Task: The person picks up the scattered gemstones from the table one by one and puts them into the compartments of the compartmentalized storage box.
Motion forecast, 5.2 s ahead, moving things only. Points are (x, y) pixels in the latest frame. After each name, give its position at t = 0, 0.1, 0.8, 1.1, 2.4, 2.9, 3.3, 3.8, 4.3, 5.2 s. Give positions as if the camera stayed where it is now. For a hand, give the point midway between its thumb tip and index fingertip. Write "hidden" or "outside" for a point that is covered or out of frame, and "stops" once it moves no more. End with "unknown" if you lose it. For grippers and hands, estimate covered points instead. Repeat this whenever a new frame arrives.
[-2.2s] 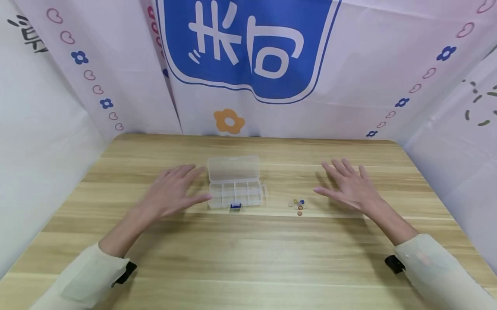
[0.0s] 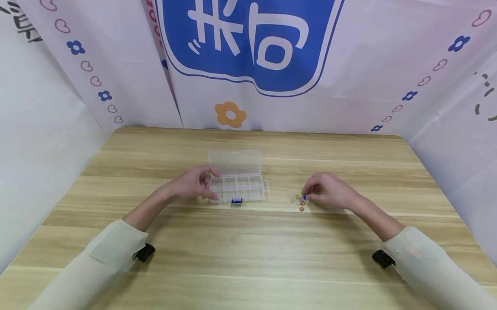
dark blue gemstone: (304, 197) (304, 197) (306, 195) (302, 190) (274, 184) (264, 183) (260, 182) (253, 182) (246, 182) (231, 183)
right hand: (299, 196) (298, 196) (299, 195) (297, 192) (268, 184) (258, 183) (255, 182) (247, 182) (240, 182) (227, 183)

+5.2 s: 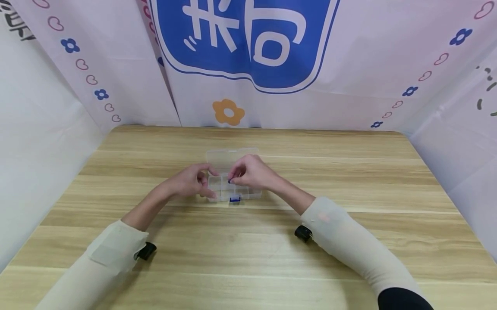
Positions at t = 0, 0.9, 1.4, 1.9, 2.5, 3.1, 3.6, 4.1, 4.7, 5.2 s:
dark blue gemstone: (229, 182) (217, 179) stops
right hand: (224, 181) (212, 180) (210, 180) (213, 177) (233, 179) (251, 176) (268, 178) (282, 186) (284, 196) (284, 196)

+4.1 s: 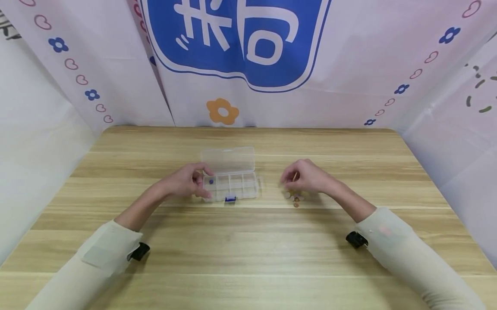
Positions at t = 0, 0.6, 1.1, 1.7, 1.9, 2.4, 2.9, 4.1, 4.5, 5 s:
clear whitish gemstone: (287, 195) (287, 195) (286, 195) (282, 190) (280, 189) (275, 187) (270, 185) (242, 179) (232, 183) (224, 182)
right hand: (277, 185) (279, 194) (279, 195) (276, 190) (275, 189) (270, 186) (266, 184) (237, 180) (226, 183) (218, 183)

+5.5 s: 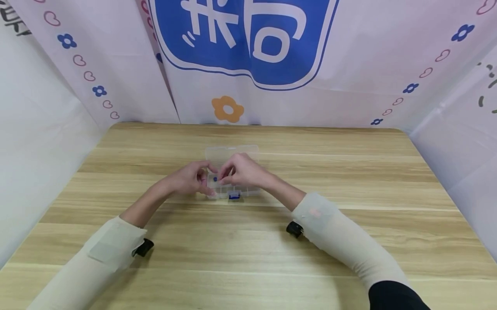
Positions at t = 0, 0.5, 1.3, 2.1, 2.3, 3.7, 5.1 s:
pale yellow gemstone: hidden hidden hidden (296, 191) (296, 191) (296, 191) (283, 184)
right hand: (213, 183) (208, 184) (229, 177) (262, 175) (267, 175) (289, 191) (278, 185)

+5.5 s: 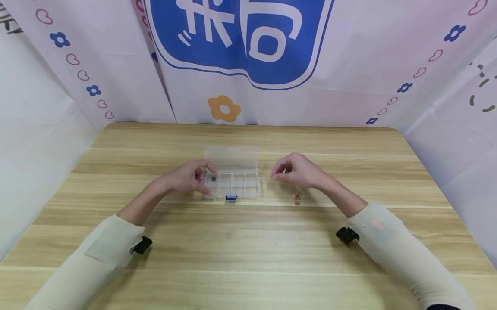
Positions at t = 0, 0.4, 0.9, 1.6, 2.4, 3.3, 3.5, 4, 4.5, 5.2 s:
pale yellow gemstone: (272, 177) (266, 177) (261, 177) (252, 176) (234, 177) (225, 176) stops
right hand: (267, 178) (261, 179) (255, 178) (247, 178) (228, 178) (219, 176) (219, 175) (228, 175) (247, 176) (268, 181)

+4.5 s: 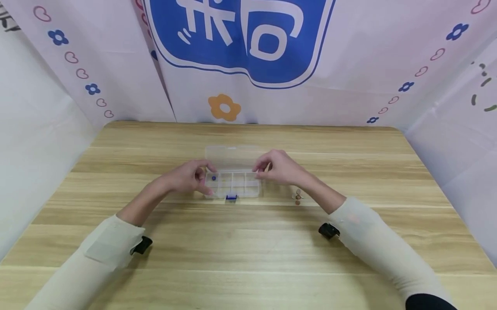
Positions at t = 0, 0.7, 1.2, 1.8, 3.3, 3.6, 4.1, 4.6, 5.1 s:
pale lilac gemstone: (297, 191) (297, 191) (297, 190) (297, 190) (290, 183) (289, 182) (283, 182) (277, 179) (272, 178)
right hand: (248, 175) (268, 181) (281, 187) (289, 190) (285, 185) (283, 183) (277, 183) (271, 180) (265, 179)

